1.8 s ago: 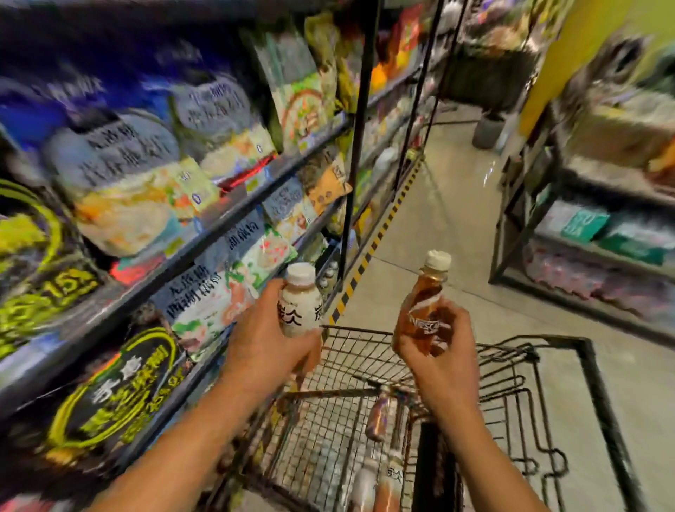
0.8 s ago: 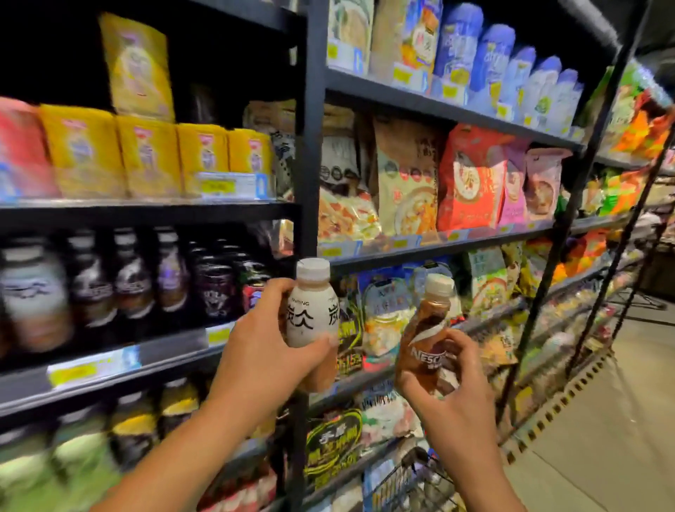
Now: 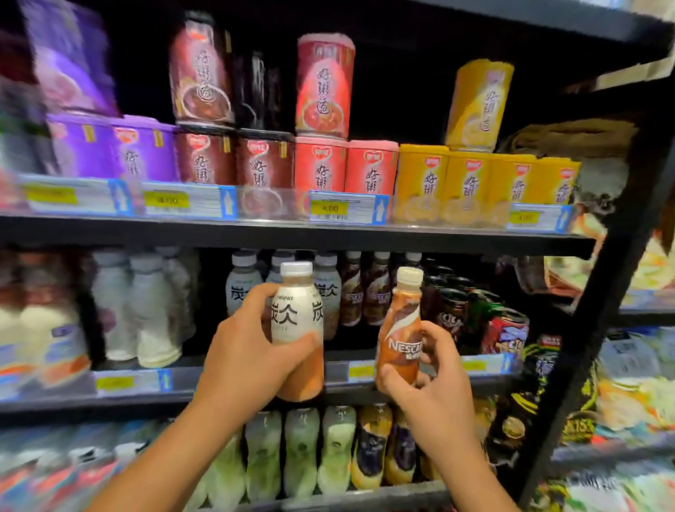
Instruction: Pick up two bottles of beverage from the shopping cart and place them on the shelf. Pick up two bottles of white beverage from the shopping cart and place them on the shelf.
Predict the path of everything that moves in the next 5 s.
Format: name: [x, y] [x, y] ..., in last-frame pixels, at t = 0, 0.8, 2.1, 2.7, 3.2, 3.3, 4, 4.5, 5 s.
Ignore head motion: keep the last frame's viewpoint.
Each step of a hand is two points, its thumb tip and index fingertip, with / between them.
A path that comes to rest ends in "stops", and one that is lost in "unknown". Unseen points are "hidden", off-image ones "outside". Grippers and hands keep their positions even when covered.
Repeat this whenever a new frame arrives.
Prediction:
white and orange latte bottle: [297, 329] [245, 307] [236, 314] [236, 313] [237, 314] [236, 315] [234, 315] [239, 319] hidden
brown Nescafe bottle: [401, 333] [369, 307] [367, 311] [361, 305] [361, 303] stops
left hand: [318, 340]/[294, 298] [265, 312]/[222, 307] [251, 331]/[212, 334] [251, 334]/[211, 334] [251, 334]/[211, 334] [251, 334]/[211, 333] [250, 334]/[214, 319] [338, 376]/[324, 312] outside/[658, 463]
right hand: [382, 367]/[411, 323] [360, 334]/[382, 315] [363, 323]/[375, 306] [354, 314]/[367, 286] [352, 316]/[370, 285] [356, 319]/[369, 291] [349, 310]/[367, 297] [396, 342]/[418, 296] outside

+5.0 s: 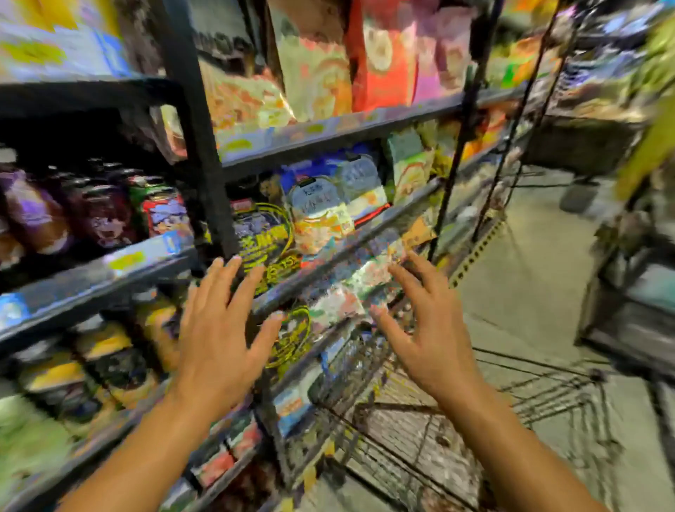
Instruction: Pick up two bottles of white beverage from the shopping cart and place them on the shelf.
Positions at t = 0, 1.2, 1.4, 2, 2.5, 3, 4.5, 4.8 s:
white and orange latte bottle: hidden [440, 462] [437, 471] [425, 470] [420, 429] [431, 335] outside outside
white and orange latte bottle: hidden [463, 455] [459, 468] [450, 476] [452, 439] [487, 347] outside outside
left hand: [276, 311]/[258, 269] [440, 456]/[430, 447] [440, 484]/[428, 481] [434, 481]/[420, 465] [428, 440]/[416, 424] [446, 347]/[423, 326] outside outside
right hand: [374, 303]/[388, 269] [462, 457]/[469, 455] [454, 470]/[460, 466] [444, 477]/[457, 474] [439, 444]/[454, 433] [474, 351]/[493, 334] outside outside

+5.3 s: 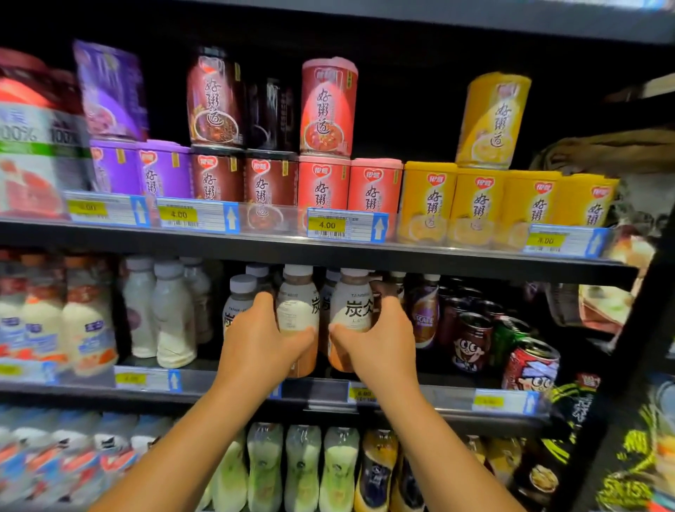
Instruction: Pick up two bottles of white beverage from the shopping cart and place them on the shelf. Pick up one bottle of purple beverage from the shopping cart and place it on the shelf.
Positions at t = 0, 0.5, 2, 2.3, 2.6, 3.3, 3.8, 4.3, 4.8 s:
white and orange latte bottle: [297, 320] [297, 329] [289, 327] stops
white and orange latte bottle: [351, 318] [343, 331] [332, 328] stops
left hand: [312, 324]/[276, 324] [311, 339]/[279, 339] [293, 316]/[271, 315] [296, 318]/[274, 310] [291, 318]/[286, 276] [263, 340]/[261, 309] [257, 446]/[239, 366] outside outside
right hand: [329, 323]/[362, 311] [323, 343]/[358, 333] [319, 330]/[349, 325] [320, 339]/[346, 332] [317, 339]/[344, 332] [322, 352]/[360, 309] [332, 443]/[373, 363] outside unknown

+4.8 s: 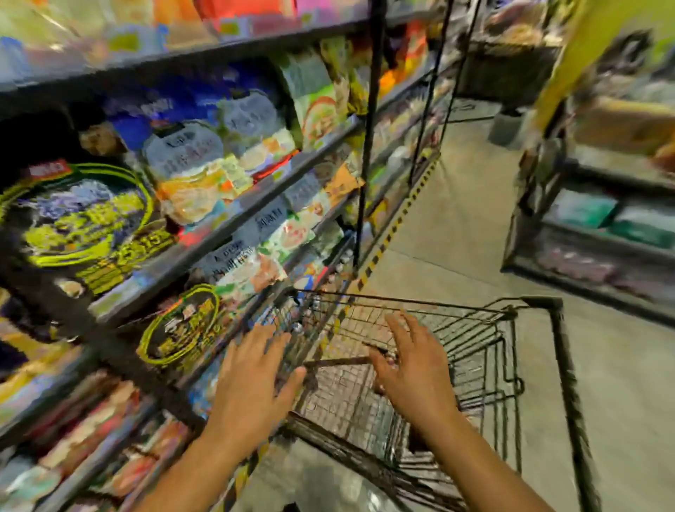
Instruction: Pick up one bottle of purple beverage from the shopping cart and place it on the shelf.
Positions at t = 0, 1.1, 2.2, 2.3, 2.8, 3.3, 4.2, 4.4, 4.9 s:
purple Nescafe bottle: hidden [385, 363] [363, 311] [353, 298] [227, 233] outside outside outside outside
left hand: [303, 366]/[289, 339] [346, 390]/[342, 391] [332, 360]/[328, 344] [318, 344]/[313, 319] [127, 336]/[100, 274] unknown
right hand: [372, 348]/[388, 315] [374, 366]/[387, 372] [352, 326]/[363, 308] [341, 316]/[353, 295] [207, 280]/[228, 228] outside outside outside outside

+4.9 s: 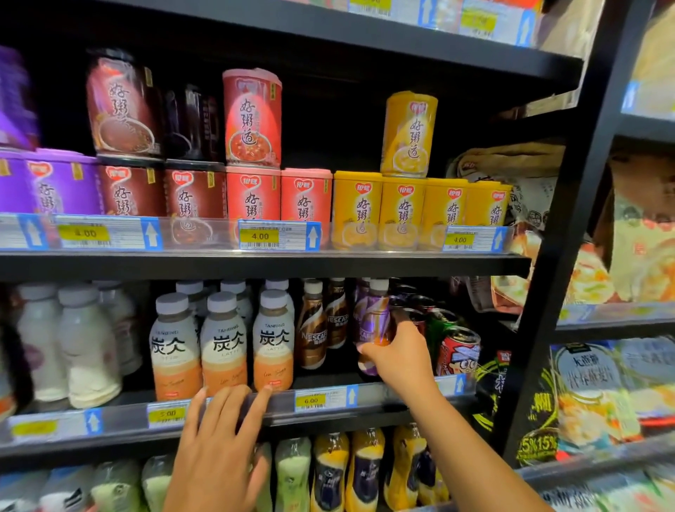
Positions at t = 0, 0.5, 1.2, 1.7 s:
right hand: [359, 345]/[382, 334] [368, 348]/[387, 334] [373, 319]/[379, 312] [373, 323]/[378, 312]

